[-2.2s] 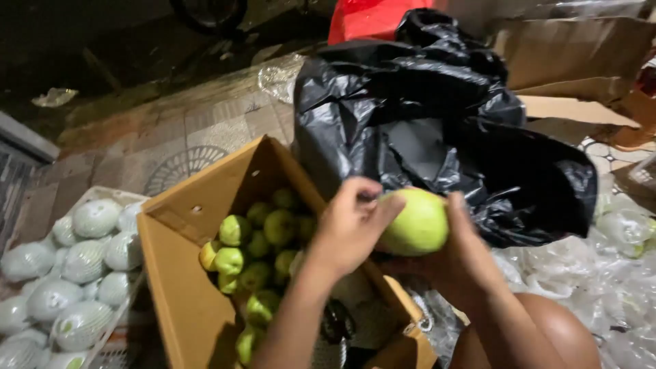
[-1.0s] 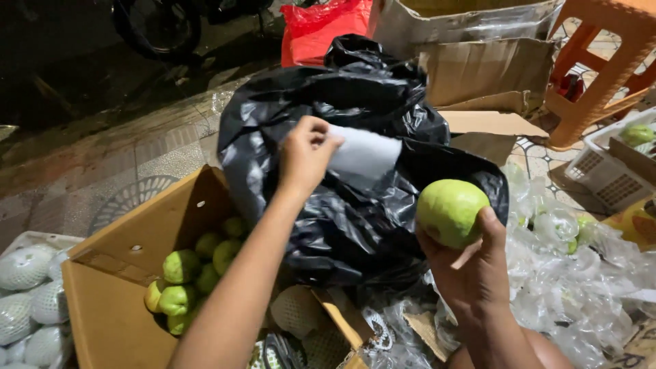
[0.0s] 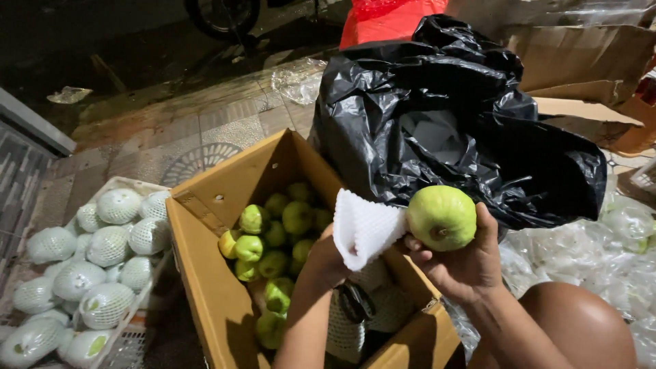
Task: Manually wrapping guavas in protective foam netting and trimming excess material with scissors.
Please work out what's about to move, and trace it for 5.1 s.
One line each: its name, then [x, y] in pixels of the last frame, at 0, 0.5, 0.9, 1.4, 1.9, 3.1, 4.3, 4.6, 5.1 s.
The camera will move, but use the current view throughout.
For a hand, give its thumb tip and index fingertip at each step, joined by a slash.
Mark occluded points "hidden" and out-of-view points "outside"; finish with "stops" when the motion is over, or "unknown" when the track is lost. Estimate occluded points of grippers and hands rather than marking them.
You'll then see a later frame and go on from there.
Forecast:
green guava: [442, 217] [446, 221] [433, 216] [406, 225] [408, 244] [429, 209] [419, 216] [427, 213] [441, 206]
white foam net sleeve: [366, 228] [389, 320] [436, 325] [369, 260] [358, 227] [413, 190] [413, 200] [421, 199] [441, 209]
left hand: [373, 215]/[373, 224] [407, 268]/[406, 277] [438, 281]/[431, 295] [379, 229]/[383, 214] [356, 225]/[347, 199] [409, 235]/[416, 222] [394, 221]/[398, 206] [419, 242]/[418, 229] [451, 263]/[454, 251]
right hand: [478, 207]/[420, 206] [468, 209]/[409, 215] [464, 210]/[409, 209] [424, 228]/[400, 214] [434, 248]/[396, 218] [432, 232]/[445, 204] [412, 243]/[435, 200] [427, 244]/[446, 199] [437, 240]/[472, 196]

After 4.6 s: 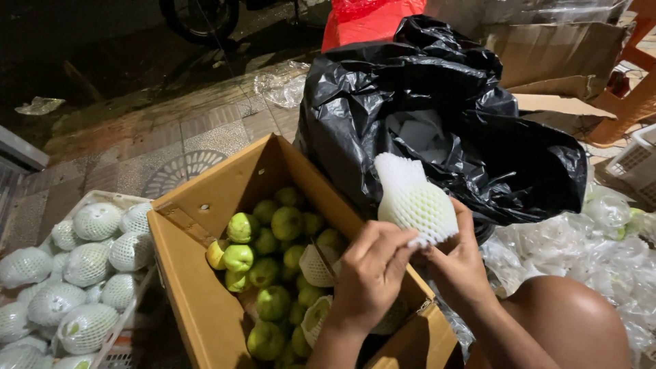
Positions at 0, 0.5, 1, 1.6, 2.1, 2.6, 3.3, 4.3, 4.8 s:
green guava: [420, 215] [434, 207] [418, 212] [438, 196] [416, 205] [345, 231] [294, 217] [307, 212] [339, 213]
white foam net sleeve: [414, 202] [434, 210] [419, 209] [440, 210] [425, 218] [359, 235] [302, 208] [314, 207] [351, 209]
black-handled scissors: [339, 298] [339, 298] [339, 298] [339, 298] [339, 298] [339, 298] [342, 300] [370, 287] [436, 319]
left hand: [415, 246]/[413, 232] [448, 265]/[451, 254] [394, 245]/[391, 204] [422, 258]/[438, 237] [363, 218]/[365, 206] [320, 190]/[341, 184] [251, 209]/[281, 206] [272, 204]/[290, 195] [334, 209]/[326, 197]
right hand: [422, 247]/[438, 199] [432, 241]/[464, 195] [424, 248]/[421, 195] [432, 228]/[442, 200] [421, 220]/[420, 209] [383, 228]/[374, 234] [350, 308]/[354, 294] [384, 314]/[375, 281] [438, 323]/[426, 310]

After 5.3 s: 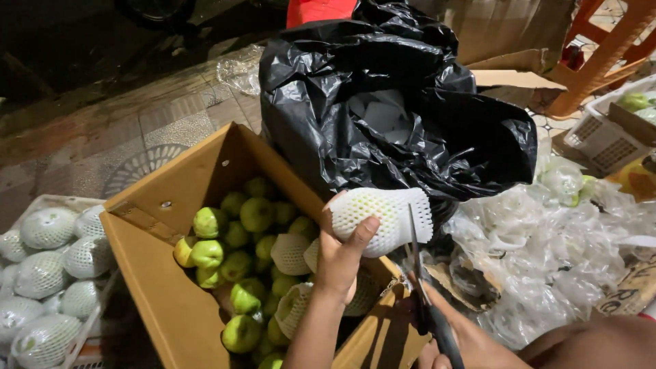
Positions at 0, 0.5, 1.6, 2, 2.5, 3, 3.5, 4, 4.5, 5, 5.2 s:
green guava: [363, 221] [357, 220] [356, 220] [358, 220] [359, 221] [359, 223] [368, 225] [355, 219] [338, 216] [365, 225] [364, 224]
white foam net sleeve: [376, 220] [368, 218] [368, 218] [368, 218] [368, 219] [366, 221] [375, 222] [364, 218] [347, 213] [374, 223] [372, 223]
black-handled scissors: [423, 293] [415, 283] [415, 287] [415, 293] [422, 291] [419, 290] [425, 283] [422, 290] [409, 302] [418, 294] [417, 294]
left hand: [372, 223]/[348, 195] [364, 222]/[341, 194] [362, 219]/[345, 197] [362, 218]/[348, 198] [359, 219]/[344, 199] [366, 237]/[340, 189] [378, 246]/[349, 191] [359, 236]/[341, 189] [339, 235]/[314, 187] [366, 241]/[345, 191] [366, 242]/[343, 191]
right hand: [424, 354]/[410, 282] [426, 327]/[405, 283] [422, 330]/[401, 287] [411, 332]/[403, 296] [415, 325]/[405, 298] [408, 329]/[399, 295] [413, 312]/[405, 286] [415, 328]/[402, 301] [401, 338]/[392, 306] [404, 322]/[396, 289] [402, 319]/[393, 292]

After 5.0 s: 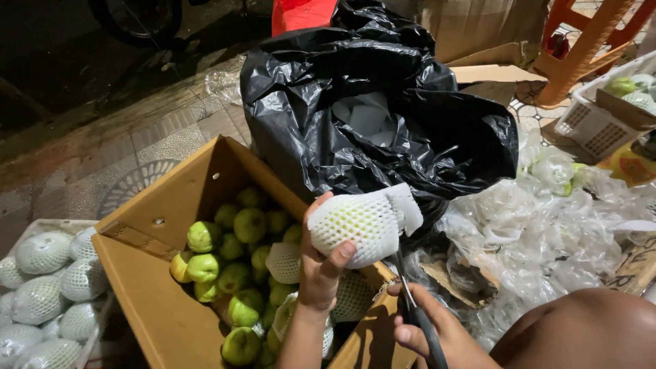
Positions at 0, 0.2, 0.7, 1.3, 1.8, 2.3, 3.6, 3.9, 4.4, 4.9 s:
green guava: [350, 230] [348, 229] [345, 228] [360, 236] [364, 239] [361, 237] [296, 219] [251, 228] [336, 292] [345, 294]
white foam net sleeve: [358, 228] [356, 227] [353, 225] [367, 235] [371, 237] [367, 236] [297, 217] [253, 226] [338, 291] [345, 296]
black-handled scissors: [408, 295] [406, 295] [412, 298] [411, 293] [414, 292] [413, 286] [425, 283] [409, 283] [359, 279] [325, 285]
left hand: [350, 247]/[328, 197] [350, 247]/[327, 197] [339, 236]/[329, 198] [348, 234]/[353, 212] [348, 233]/[363, 215] [343, 229]/[358, 213] [262, 215]/[291, 201] [238, 219]/[248, 213] [352, 280]/[333, 270] [289, 238]/[291, 255]
right hand: [396, 325]/[388, 291] [394, 321]/[386, 294] [398, 318]/[397, 308] [397, 320]/[391, 292] [397, 317]/[396, 293] [398, 308]/[394, 293] [409, 299]/[405, 289] [395, 303]/[388, 287] [348, 308]/[346, 285] [334, 307]/[333, 296]

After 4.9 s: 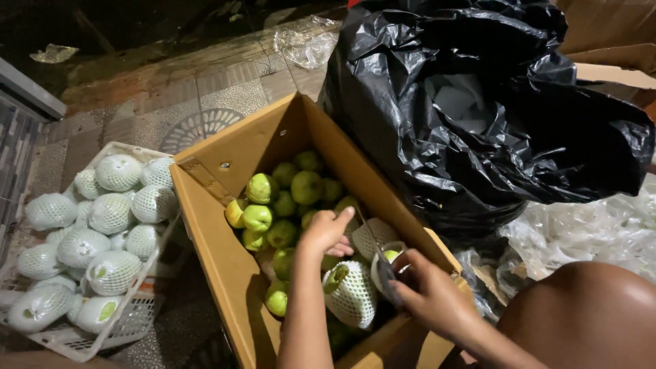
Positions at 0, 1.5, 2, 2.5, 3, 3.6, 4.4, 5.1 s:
black-handled scissors: [382, 260] [352, 277] stops
white foam net sleeve: hidden hidden hidden hidden hidden hidden [484, 78] [466, 160]
left hand: [351, 208]/[346, 225] [335, 237]/[328, 233] [334, 194]/[332, 190] [436, 124]/[431, 125] [472, 108]/[480, 108] [466, 133]/[479, 127] [463, 61]/[454, 57] [467, 118]/[474, 117]
right hand: [392, 283]/[391, 273] [437, 216]/[434, 215] [500, 144]/[491, 149] [507, 148]/[500, 146] [515, 145]/[507, 146] [523, 142]/[513, 147] [522, 141]/[513, 142] [516, 130]/[509, 141]

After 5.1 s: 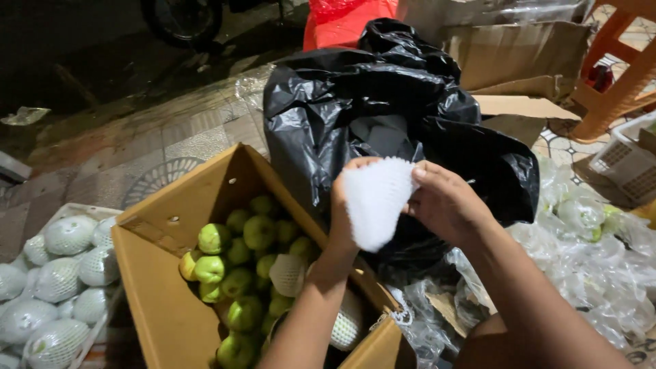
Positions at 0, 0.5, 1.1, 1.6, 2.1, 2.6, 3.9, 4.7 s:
white foam net sleeve: [377, 200] [369, 242] [201, 244] [192, 253] [169, 269] [169, 278] [365, 269] [362, 176]
green guava: [259, 232] [259, 232] [259, 232] [259, 232] [261, 233] [250, 233] [395, 222] [419, 206]
left hand: [371, 161]/[382, 159] [330, 208]/[339, 209] [185, 246]/[190, 219] [153, 267]/[155, 263] [130, 270]/[136, 271] [161, 255]/[171, 258] [362, 211]/[371, 204] [325, 203]/[315, 195]
right hand: [414, 170]/[412, 180] [382, 187]/[379, 198] [337, 222]/[329, 223] [264, 255]/[266, 242] [249, 255]/[256, 222] [250, 242]/[257, 211] [407, 225]/[385, 208] [437, 210]/[417, 161]

